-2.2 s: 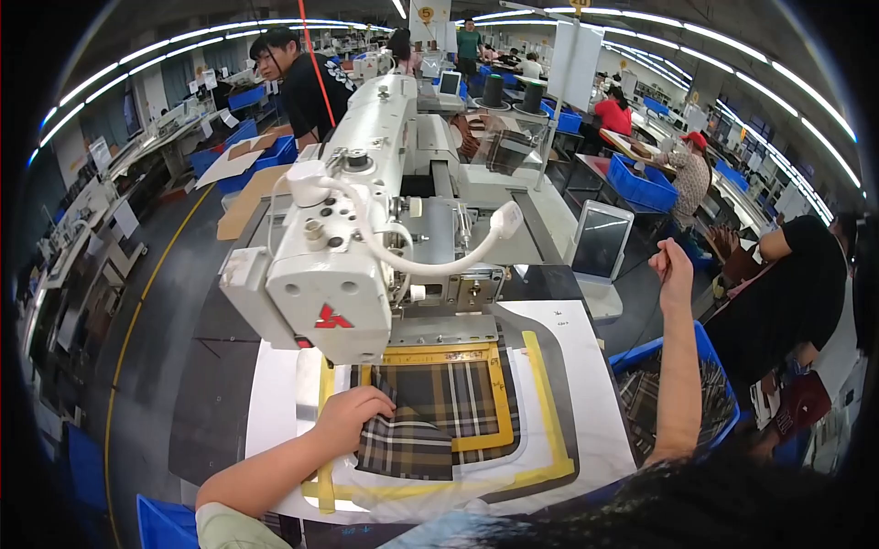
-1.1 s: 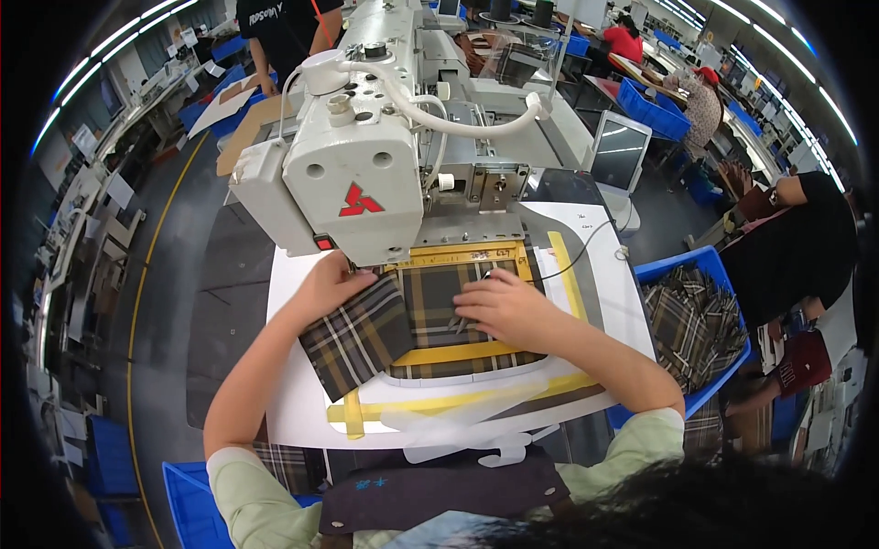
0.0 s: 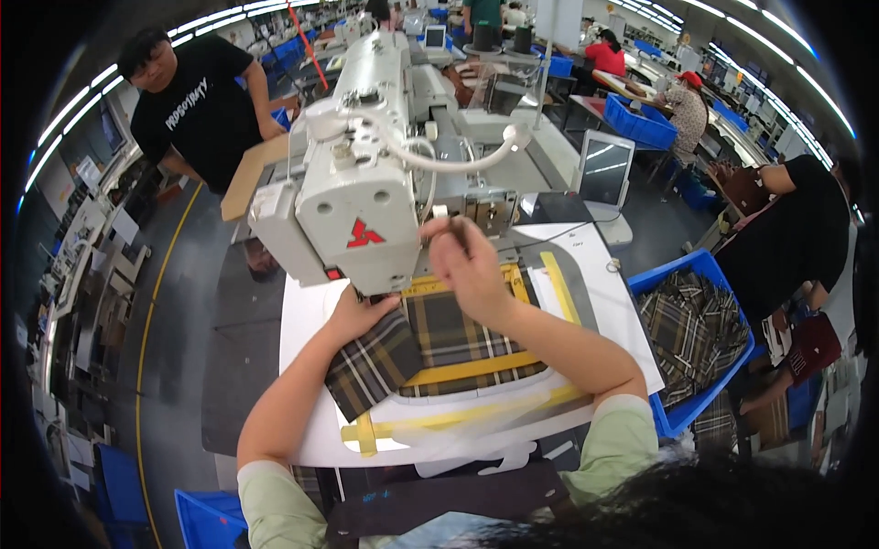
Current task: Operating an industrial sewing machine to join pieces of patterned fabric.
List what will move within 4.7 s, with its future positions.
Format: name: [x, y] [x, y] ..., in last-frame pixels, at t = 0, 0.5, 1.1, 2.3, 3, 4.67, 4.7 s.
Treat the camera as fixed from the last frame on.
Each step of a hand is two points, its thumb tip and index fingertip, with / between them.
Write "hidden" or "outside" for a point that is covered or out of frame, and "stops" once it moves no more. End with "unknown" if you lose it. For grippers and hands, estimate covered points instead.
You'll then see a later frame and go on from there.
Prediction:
small plaid fabric piece with label: [374, 364] [369, 370] [372, 378] stops
left hand: [396, 300]/[390, 282] [384, 312]/[367, 313] [387, 318]/[379, 316] stops
right hand: [437, 236]/[423, 235] [418, 304]/[438, 302] [410, 312]/[428, 304] stops

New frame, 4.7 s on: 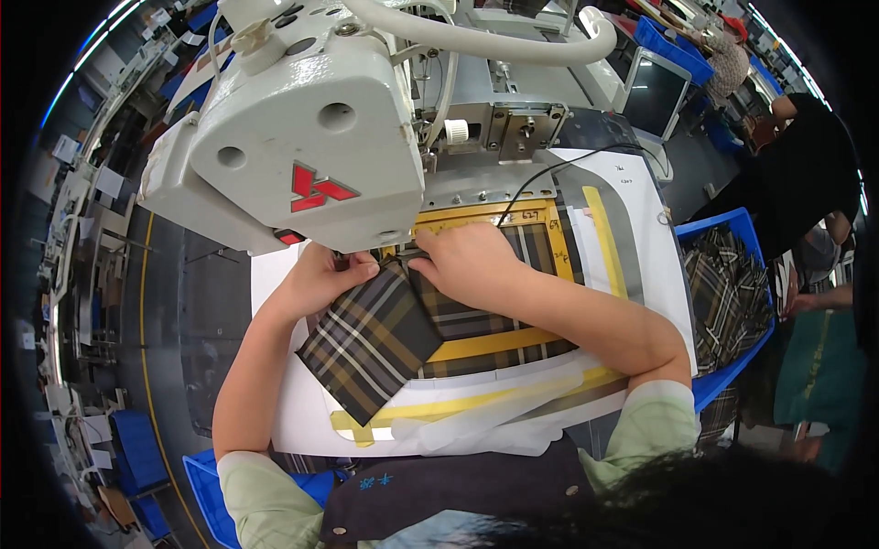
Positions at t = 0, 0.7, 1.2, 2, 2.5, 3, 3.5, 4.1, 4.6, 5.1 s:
small plaid fabric piece with label: [369, 342] [368, 343] [383, 342] [408, 340] [480, 280] [479, 279] [475, 286] [472, 289] [481, 283] [485, 277]
large plaid fabric panel: [481, 310] [481, 310] [481, 310] [481, 310] [481, 310] [481, 310] [481, 310] [463, 303] [485, 296] [488, 289]
red and black thread snips: hidden hidden hidden [573, 214] [592, 224] [613, 235] stops
right hand: [413, 263]/[433, 250] [414, 265]/[434, 252] [412, 264]/[432, 248] [563, 227]/[572, 215] [521, 197]/[510, 183] [497, 224]/[486, 205] [430, 286]/[410, 257] [430, 286]/[410, 262] [475, 263]/[461, 236] [642, 130]/[646, 123]

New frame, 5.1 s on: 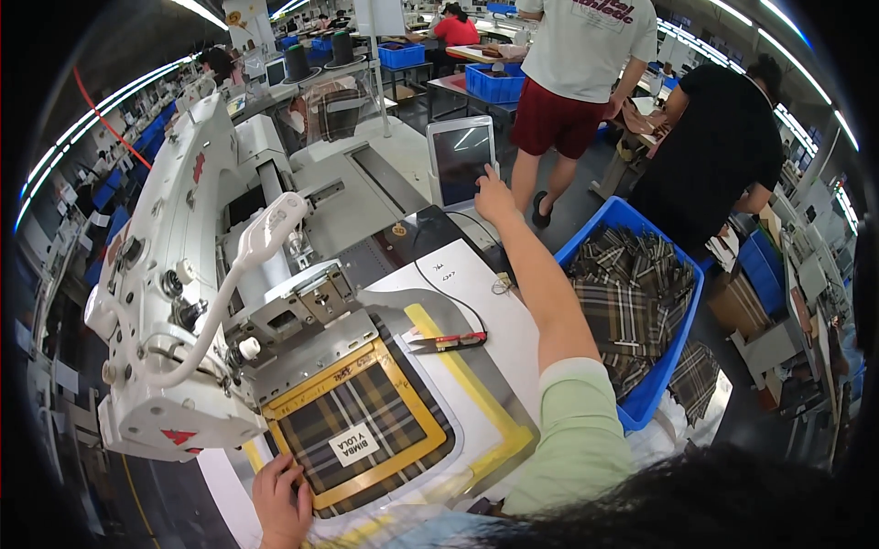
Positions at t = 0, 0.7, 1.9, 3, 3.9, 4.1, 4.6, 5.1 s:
red and black thread snips: [450, 342] [450, 342] [450, 342] [450, 342] [427, 328] [407, 335] hidden hidden
left hand: [290, 468]/[290, 462] [288, 482]/[283, 475] [287, 480]/[279, 475] [288, 474]/[279, 469] [316, 489]/[311, 484] [301, 496]/[299, 488] [331, 498]/[325, 477] [346, 494]/[332, 465]
right hand: [479, 193]/[481, 183] [496, 183]/[491, 177] [500, 203]/[497, 200] [498, 229]/[488, 217] [446, 322]/[438, 312] [424, 330]/[418, 319] [301, 416]/[311, 401] [305, 411]/[308, 400]

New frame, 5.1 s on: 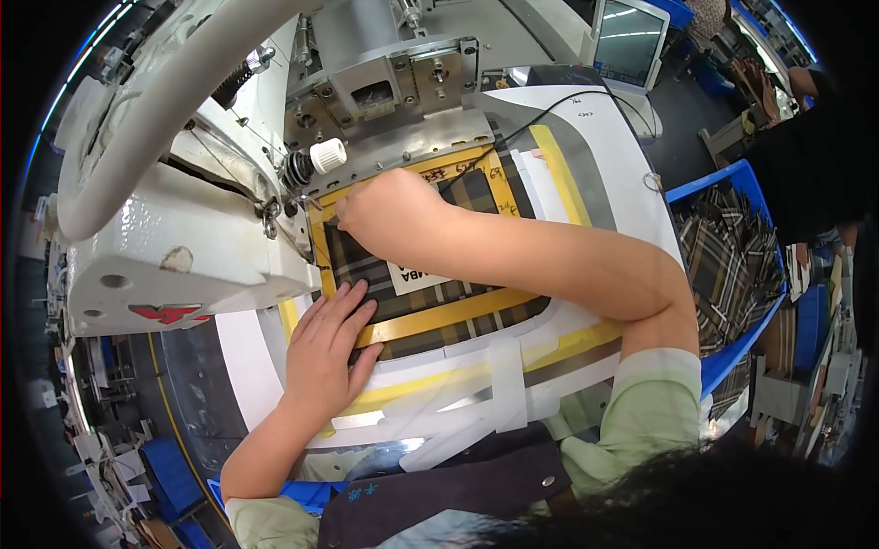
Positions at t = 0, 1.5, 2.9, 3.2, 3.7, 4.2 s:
right hand: [357, 228]/[366, 215] [366, 272]/[347, 247] [367, 259]/[346, 230] [366, 262]/[343, 233] [366, 266]/[345, 240] [377, 268]/[356, 238]

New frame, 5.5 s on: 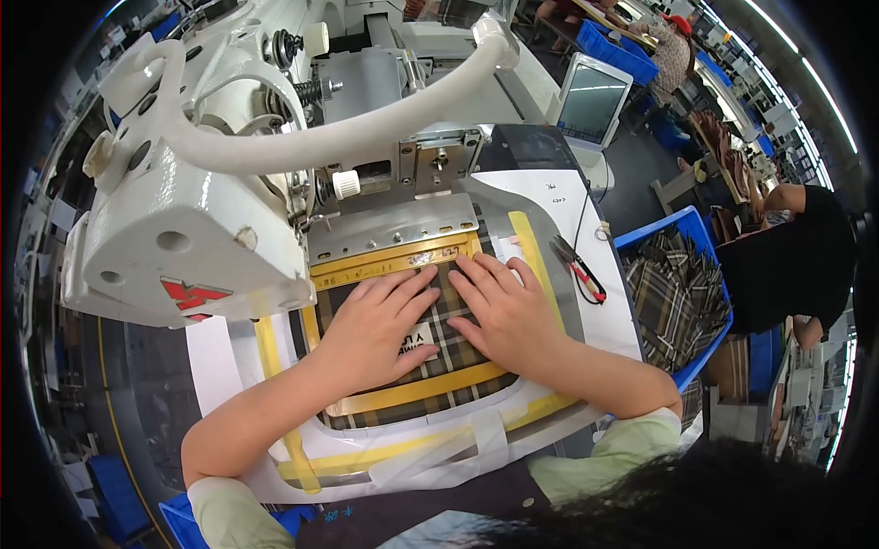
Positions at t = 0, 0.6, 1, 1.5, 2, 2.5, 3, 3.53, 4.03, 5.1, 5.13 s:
small plaid fabric piece with label: [419, 329] [423, 328] [404, 330] [407, 328] [400, 333] [396, 333] [389, 338] [383, 347] [372, 354] [357, 355] [357, 355]
large plaid fabric panel: [423, 343] [426, 341] [408, 343] [411, 342] [404, 346] [400, 346] [392, 351] [386, 358] [376, 365] [363, 365] [362, 365]
left hand: [432, 347]/[430, 288] [438, 347]/[437, 288] [370, 373]/[357, 320] unknown
right hand: [457, 320]/[459, 275] [458, 317]/[460, 274] [460, 310]/[461, 271] [466, 309]/[465, 271] [463, 313]/[461, 273] [456, 318]/[456, 275] [447, 325]/[444, 282] [433, 333]/[435, 303] [430, 335]/[427, 311] [448, 384]/[431, 370] [448, 384]/[430, 371]

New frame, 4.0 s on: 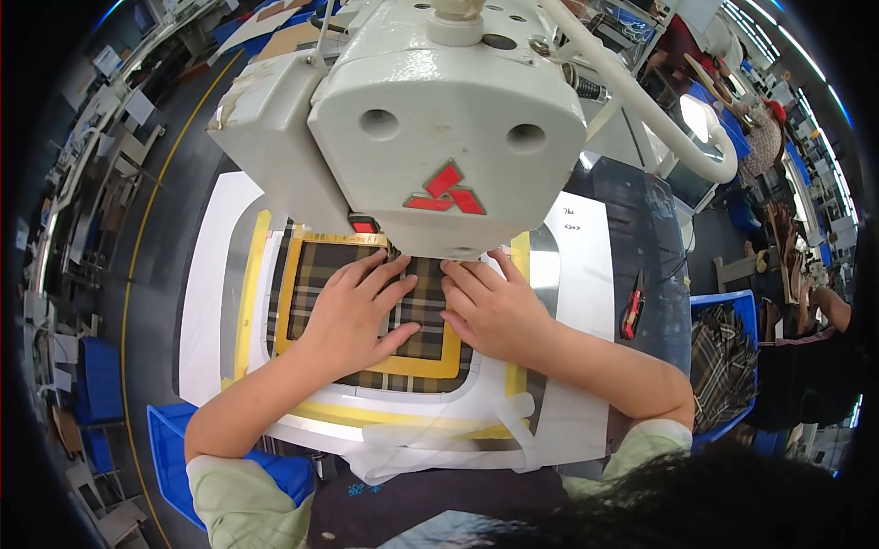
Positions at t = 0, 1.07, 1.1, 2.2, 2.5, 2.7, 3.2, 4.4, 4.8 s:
small plaid fabric piece with label: [374, 305] [356, 300] [356, 299] [316, 268] [301, 253] [288, 244] [287, 236] [413, 208] [430, 203]
large plaid fabric panel: [374, 318] [359, 313] [359, 313] [317, 282] [298, 265] [288, 254] [286, 250] [412, 228] [429, 219]
left hand: [410, 326]/[409, 278] [418, 340]/[430, 310] [418, 341]/[429, 310] [388, 347]/[393, 296] [377, 322]/[379, 271] [369, 303]/[370, 257] [347, 320]/[349, 252] [324, 388]/[343, 332] [382, 393]/[403, 356]
right hand: [447, 314]/[453, 287] [448, 376]/[434, 353] [447, 376]/[433, 353] [431, 325]/[422, 303] [425, 296]/[425, 278] [426, 276]/[425, 261] [411, 276]/[408, 261] [379, 357]/[379, 341] [531, 284]/[533, 251]

